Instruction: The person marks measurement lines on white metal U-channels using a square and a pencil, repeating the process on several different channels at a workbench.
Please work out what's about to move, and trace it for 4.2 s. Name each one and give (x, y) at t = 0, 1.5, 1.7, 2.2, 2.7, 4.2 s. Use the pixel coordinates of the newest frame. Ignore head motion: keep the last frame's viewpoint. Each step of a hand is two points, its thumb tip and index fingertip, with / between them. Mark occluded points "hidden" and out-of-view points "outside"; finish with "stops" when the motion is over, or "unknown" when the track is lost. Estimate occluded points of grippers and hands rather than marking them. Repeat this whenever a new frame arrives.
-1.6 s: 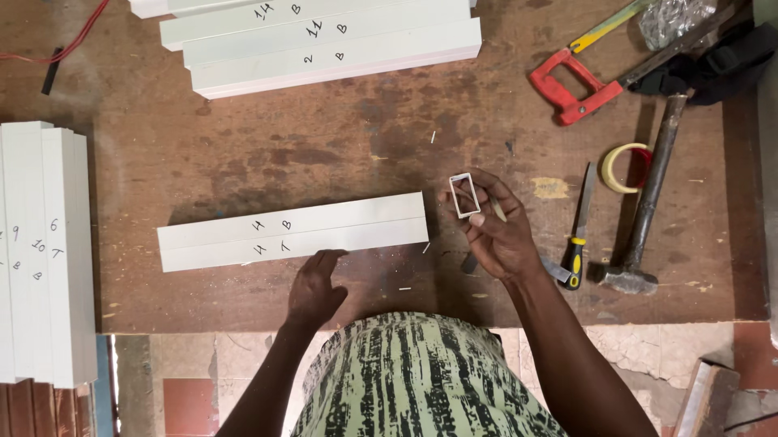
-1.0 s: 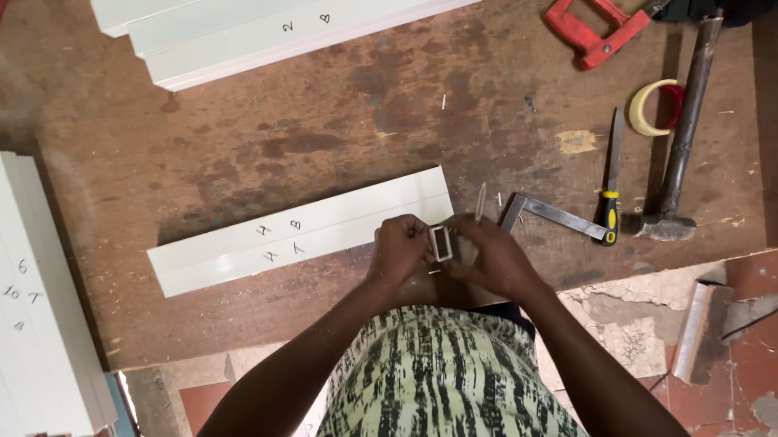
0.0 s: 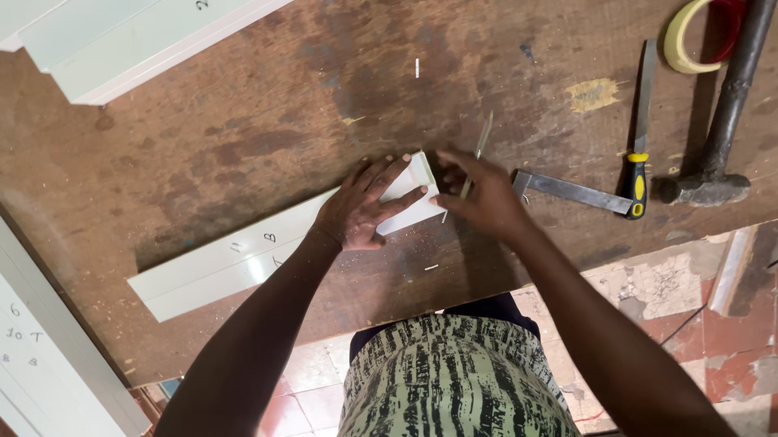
yellow pencil: (478, 153) (471, 187) (471, 189) (474, 189) (523, 203) (456, 190)
right hand: (436, 205)/(440, 151) (437, 200)/(436, 182) (437, 202)/(437, 183) (440, 201)/(438, 182) (489, 200)/(495, 172) (441, 193)/(433, 182)

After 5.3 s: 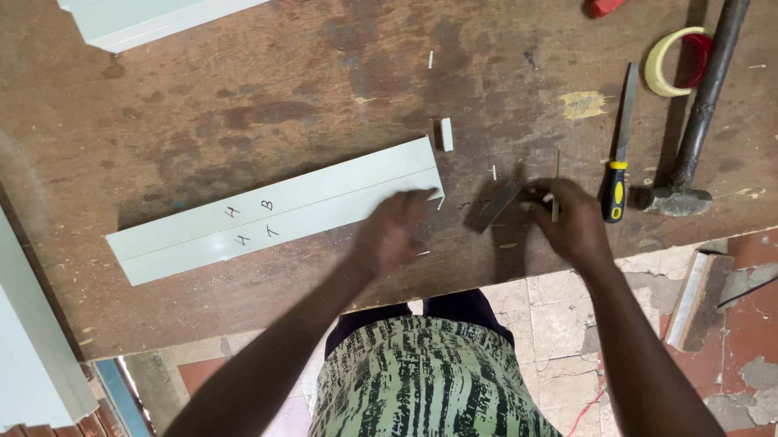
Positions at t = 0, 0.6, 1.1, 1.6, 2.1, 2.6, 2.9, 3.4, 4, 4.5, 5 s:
yellow pencil: (556, 186) (428, 139) (421, 138) (479, 186) (454, 178) (456, 180) (453, 180) (454, 179) (455, 179) (481, 186) (442, 167)
dark metal try square: (531, 195) (389, 165) (408, 174) stops
left hand: (423, 239)/(436, 183) (352, 148)/(349, 135) (384, 227)/(393, 150) (390, 221)/(403, 151) stops
right hand: (525, 207)/(531, 187) (428, 210)/(411, 135) (424, 209)/(407, 136) (462, 191)/(458, 184) (432, 184)/(433, 168) (435, 184)/(437, 167) (431, 184)/(432, 169) (431, 183)/(431, 170) (431, 183)/(433, 169) (479, 187)/(481, 164) (444, 173)/(438, 150)

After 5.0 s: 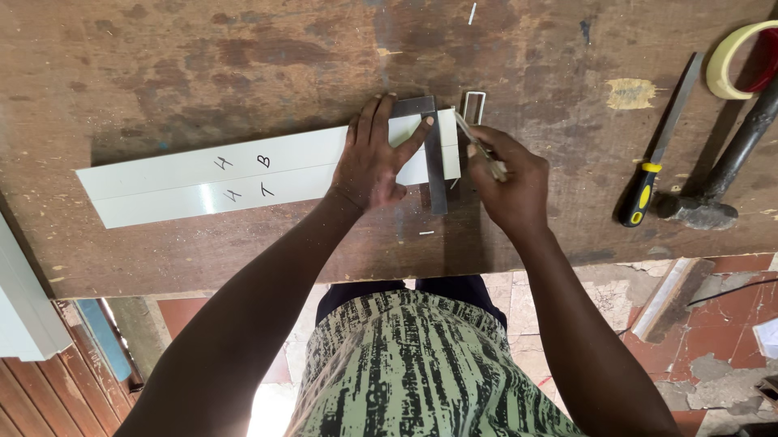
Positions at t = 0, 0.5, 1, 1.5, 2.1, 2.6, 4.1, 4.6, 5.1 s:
pair of white metal channels marked 4 B and 4 T: (275, 171) (275, 171) (275, 171) (275, 171) (275, 171) (275, 171) (267, 193) (54, 139) (266, 236)
yellow pencil: (479, 144) (454, 173) (449, 161) (448, 133) (450, 168) (446, 121) (582, 299) (451, 276) (368, 202)
dark metal try square: (433, 142) (433, 140) (432, 137) (431, 137) (430, 134) (431, 137) (291, 59) stops
left hand: (406, 193)/(429, 119) (405, 192)/(429, 117) (411, 188)/(428, 115) (403, 184)/(429, 114) (404, 184)/(428, 112) (401, 184)/(427, 114) (355, 210)/(347, 138) (49, 148)/outside (210, 234)/(202, 239)
right hand: (479, 151)/(477, 125) (460, 181)/(455, 170) (454, 176)/(454, 159) (451, 149)/(449, 127) (455, 185)/(453, 163) (450, 143)/(450, 120) (560, 308)/(556, 293) (414, 336)/(424, 283) (390, 229)/(362, 204)

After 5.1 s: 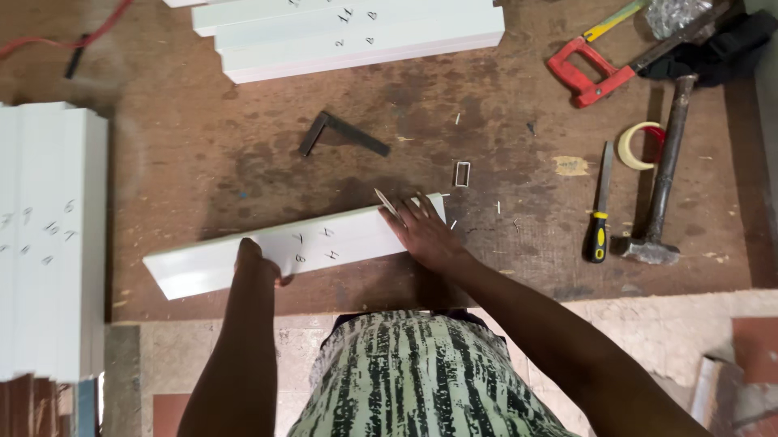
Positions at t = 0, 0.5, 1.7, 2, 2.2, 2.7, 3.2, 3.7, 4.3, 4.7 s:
pair of white metal channels marked 4 B and 4 T: (299, 245) (295, 222) stops
small rectangular metal tube offcut: (462, 174) (462, 174) (413, 184) (414, 184) (416, 184) (418, 181) (419, 178) (421, 180) (423, 179) (427, 175)
yellow pencil: (388, 204) hidden (466, 192) (463, 193) (462, 193) (455, 173) (472, 196) (445, 177) (450, 174) (447, 171)
left hand: (258, 233)/(246, 246) (287, 257)/(257, 227) (378, 218)/(427, 183) (379, 219)/(428, 185) (380, 218)/(430, 185) (381, 219)/(430, 184) (381, 218)/(430, 183) stops
right hand: (402, 229)/(383, 204) (448, 190)/(459, 149) (443, 197)/(450, 192) (442, 197)/(446, 190) (442, 198)/(446, 192) (444, 192)/(445, 169) (451, 202)/(454, 196) (440, 178)/(441, 167) (442, 178)/(441, 172) (434, 163)/(440, 155)

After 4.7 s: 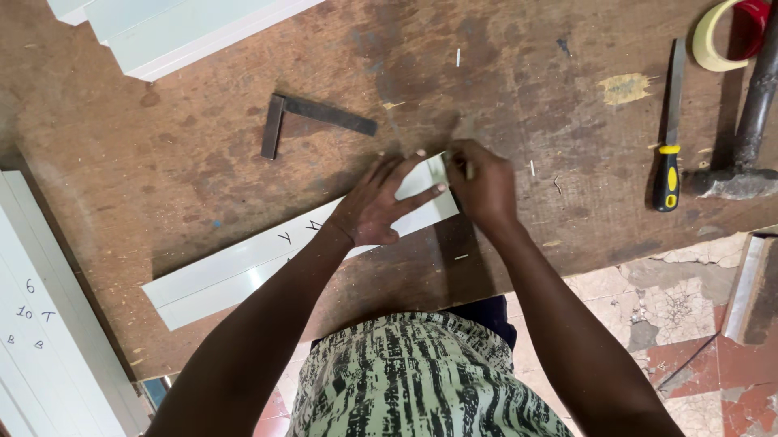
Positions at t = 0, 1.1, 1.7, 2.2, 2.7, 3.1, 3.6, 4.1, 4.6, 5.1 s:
small rectangular metal tube offcut: (439, 169) (501, 129) stops
yellow pencil: (464, 171) (449, 157) (448, 154) (458, 168) stops
dark metal try square: (314, 110) (396, 180) (417, 191) (412, 187) (416, 186) stops
left hand: (394, 240)/(437, 188) (366, 155)/(361, 140) (407, 225)/(407, 162) (404, 235)/(408, 166) stops
right hand: (446, 161)/(451, 148) (448, 221)/(438, 160) (453, 218)/(428, 152) (438, 191)/(442, 176) stops

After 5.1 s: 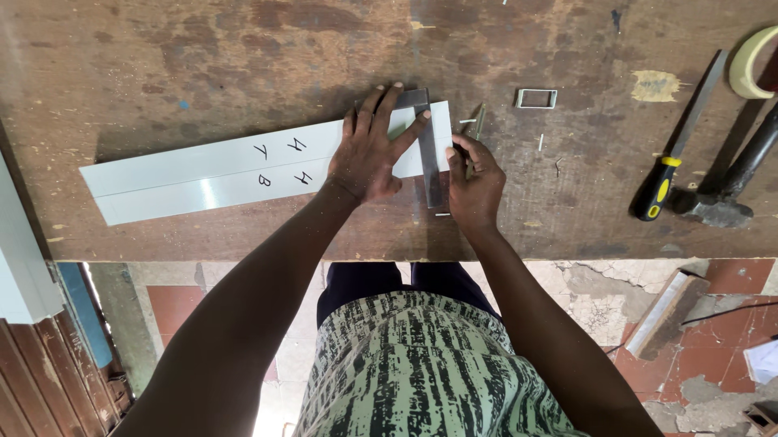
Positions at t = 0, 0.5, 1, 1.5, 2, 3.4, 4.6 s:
yellow pencil: (475, 131) (476, 131) (476, 132) (503, 149) (440, 122) (443, 165) (441, 146)
right hand: (447, 151)/(450, 135) (446, 152)/(451, 137) (447, 153)/(450, 137) (491, 142)/(513, 107) (445, 141)/(442, 115) (446, 175)/(444, 158) (446, 167)/(440, 146)

